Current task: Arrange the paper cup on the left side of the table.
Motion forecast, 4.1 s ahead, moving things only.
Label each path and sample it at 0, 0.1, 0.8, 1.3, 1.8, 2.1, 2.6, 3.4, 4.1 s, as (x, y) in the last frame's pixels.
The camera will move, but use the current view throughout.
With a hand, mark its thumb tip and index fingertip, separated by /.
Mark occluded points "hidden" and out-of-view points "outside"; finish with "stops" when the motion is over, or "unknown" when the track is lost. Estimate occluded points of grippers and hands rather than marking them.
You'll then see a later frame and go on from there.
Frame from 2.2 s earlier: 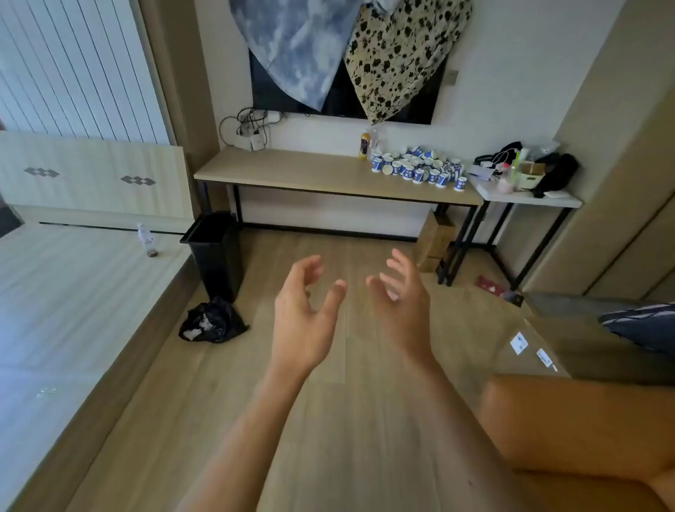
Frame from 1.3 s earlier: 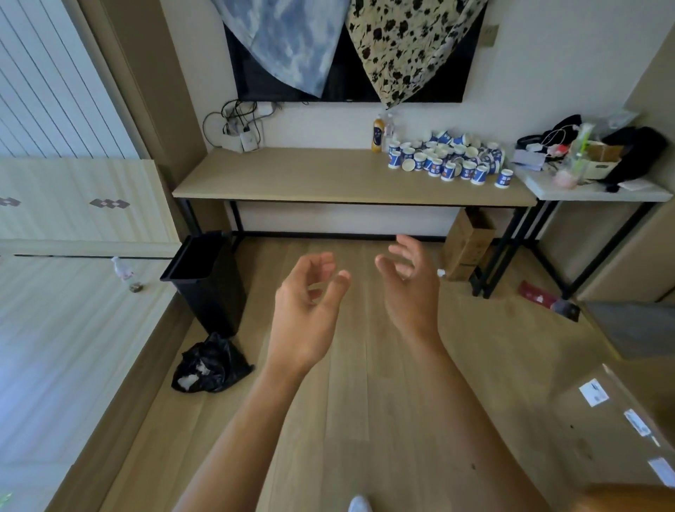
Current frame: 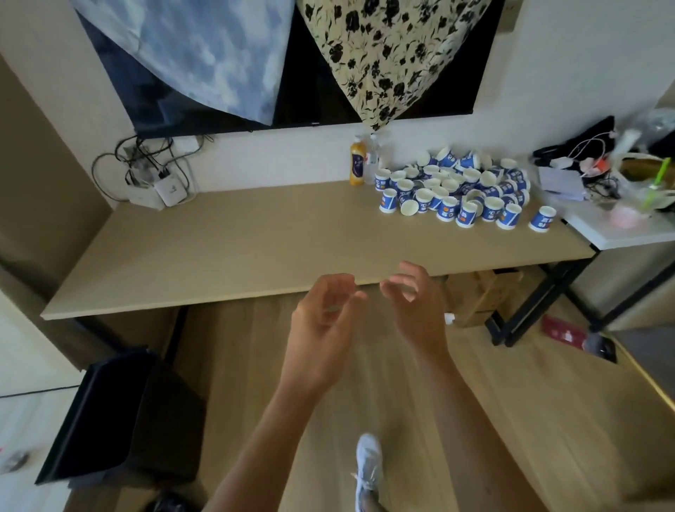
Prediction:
blue and white paper cup: (388, 201) (388, 201) (388, 201) (388, 201) (388, 201) (384, 203) (375, 180) (371, 174) (371, 175)
left hand: (358, 291)/(360, 284) (363, 262)/(365, 257) (367, 174)/(367, 175) (350, 158)/(351, 159) (365, 161)/(364, 163) (363, 162)/(363, 165) (370, 172)/(364, 184) (383, 172)/(370, 174) (382, 180)/(367, 176)
right hand: (382, 276)/(398, 263) (383, 252)/(396, 241) (375, 193)/(382, 189) (369, 179)/(376, 179) (381, 199)/(389, 183) (387, 207)/(385, 195) (379, 185)/(388, 180) (412, 204)/(409, 206) (394, 210)/(401, 197)

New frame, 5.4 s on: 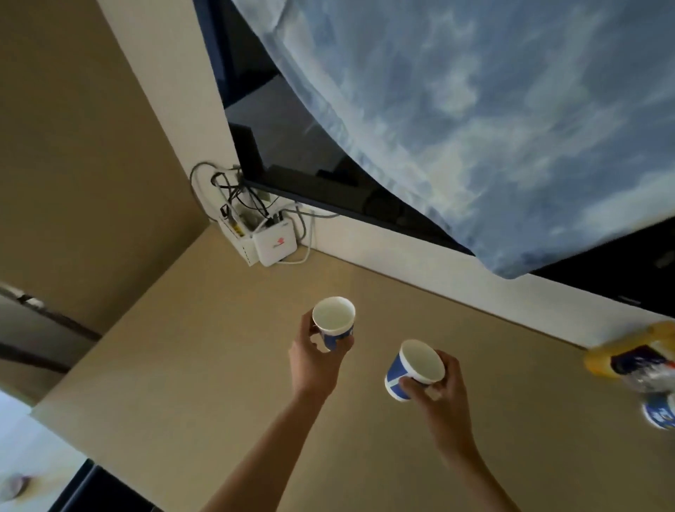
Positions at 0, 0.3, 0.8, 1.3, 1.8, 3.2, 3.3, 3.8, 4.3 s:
blue and white paper cup: (334, 322) (317, 300) (326, 256) (333, 254) stops
blue and white paper cup: (413, 371) (367, 342) (359, 325) (368, 320) (371, 291) (360, 264) stops
left hand: (351, 339)/(328, 313) (330, 312)/(308, 293) (334, 268)/(319, 252) (339, 266)/(328, 247) (332, 298)/(310, 278) (341, 344)/(330, 325) (357, 351)/(345, 330) (539, 451)/(524, 414) outside
right hand: (399, 385)/(423, 354) (355, 354)/(377, 330) (350, 335)/(371, 317) (359, 335)/(375, 313) (358, 304)/(379, 286) (371, 309)/(395, 289) (388, 334)/(412, 313) (565, 465)/(598, 450) outside

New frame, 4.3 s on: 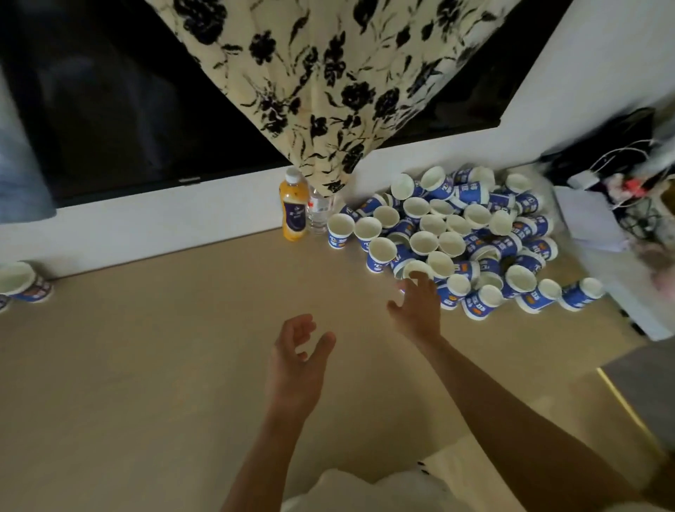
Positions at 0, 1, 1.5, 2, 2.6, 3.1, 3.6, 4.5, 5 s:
blue and white paper cup: (416, 274) (384, 303) (375, 308) (369, 330) (336, 337) (231, 354) (27, 394) outside outside
blue and white paper cup: (439, 266) (439, 266) (439, 266) (437, 267) (423, 275) (315, 301) (119, 322) (63, 274) (62, 271)
left hand: (329, 334)/(315, 319) (391, 341)/(359, 300) (397, 324)/(369, 296) (388, 346)/(362, 318) (358, 350)/(328, 328) (261, 358)/(223, 344) (74, 392)/(24, 385) outside (3, 385)/outside
right hand: (389, 304)/(397, 288) (409, 328)/(399, 303) (435, 276)/(445, 262) (419, 277)/(458, 264) (408, 282)/(432, 262) (306, 318)/(322, 286) (114, 346)/(134, 303) (59, 293)/(82, 264) (63, 293)/(81, 263)

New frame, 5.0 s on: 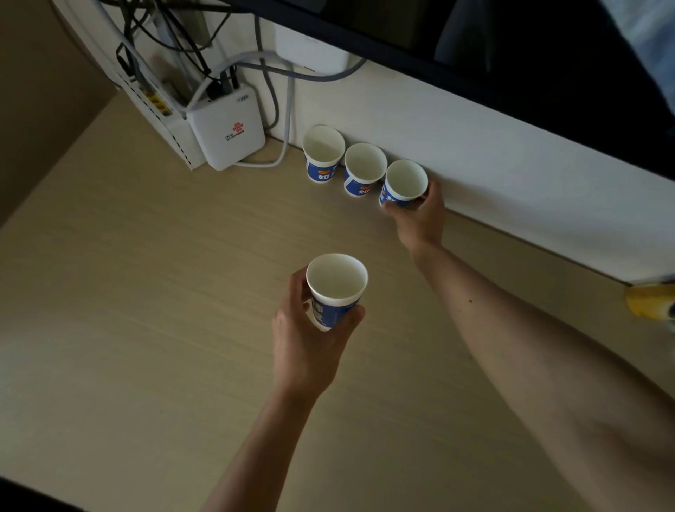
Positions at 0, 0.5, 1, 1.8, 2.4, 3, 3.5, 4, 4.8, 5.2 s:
blue and white paper cup: (335, 289) (388, 252) (444, 239) (440, 204) stops
left hand: (360, 310)/(327, 270) (405, 277)/(370, 232) (433, 285)/(380, 232) (383, 306)/(357, 273) (454, 360)/(418, 316) outside outside outside outside outside
right hand: (382, 205)/(413, 182) (386, 313)/(397, 254) (420, 264)/(447, 239) (416, 222)/(449, 207) (458, 335)/(490, 313) outside outside outside outside outside

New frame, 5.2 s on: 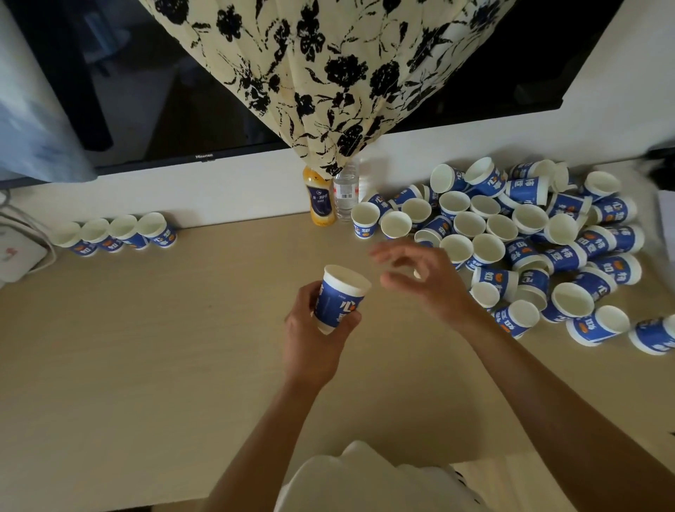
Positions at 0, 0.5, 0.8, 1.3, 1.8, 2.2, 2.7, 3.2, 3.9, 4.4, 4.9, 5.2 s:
blue and white paper cup: (340, 298) (308, 331) (293, 337) (266, 313) (174, 306) (106, 308) (95, 316) (87, 320) (111, 288) (175, 248) (211, 226) (209, 222)
blue and white paper cup: (394, 226) (394, 226) (386, 235) (347, 264) (243, 265) (183, 250) (178, 232) (183, 225) stops
left hand: (356, 316)/(331, 288) (327, 350)/(300, 323) (313, 356)/(283, 328) (286, 332)/(254, 311) (191, 322)/(161, 306) (123, 320)/(95, 306) (114, 336)/(83, 313) (105, 340)/(85, 316) (128, 305)/(104, 286) (164, 292)/(134, 264) (155, 318)/(124, 292) (154, 323)/(124, 296)
right hand: (378, 278)/(373, 262) (400, 246)/(398, 205) (403, 245)/(392, 221) (341, 274)/(352, 241) (236, 280)/(250, 248) (178, 261)/(190, 235) (173, 245)/(188, 222) (178, 238)/(195, 218) (155, 280)/(166, 262) (167, 259)/(185, 241) (202, 238)/(221, 222) (204, 235)/(218, 218)

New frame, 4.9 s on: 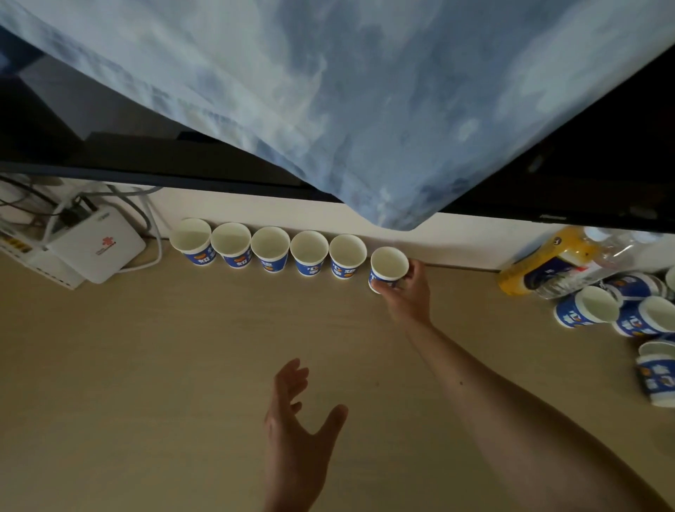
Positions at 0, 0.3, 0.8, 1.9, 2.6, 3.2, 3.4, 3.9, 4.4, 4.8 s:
blue and white paper cup: outside outside outside outside outside outside (654, 502) outside (508, 487) (413, 422)
blue and white paper cup: (586, 307) (586, 307) (586, 307) (586, 307) (586, 307) (586, 307) (586, 307) (577, 305) (546, 344) (444, 285)
left hand: (346, 415)/(304, 363) (342, 421)/(301, 369) (368, 429)/(329, 376) outside outside outside outside outside/(631, 504) outside/(526, 471) (469, 465)/(427, 403)
right hand: (372, 282)/(397, 265) (369, 277)/(392, 258) (395, 320)/(427, 295) outside outside outside (626, 345)/(642, 326) (564, 316)/(603, 289) (530, 361)/(557, 328) (431, 303)/(454, 274)

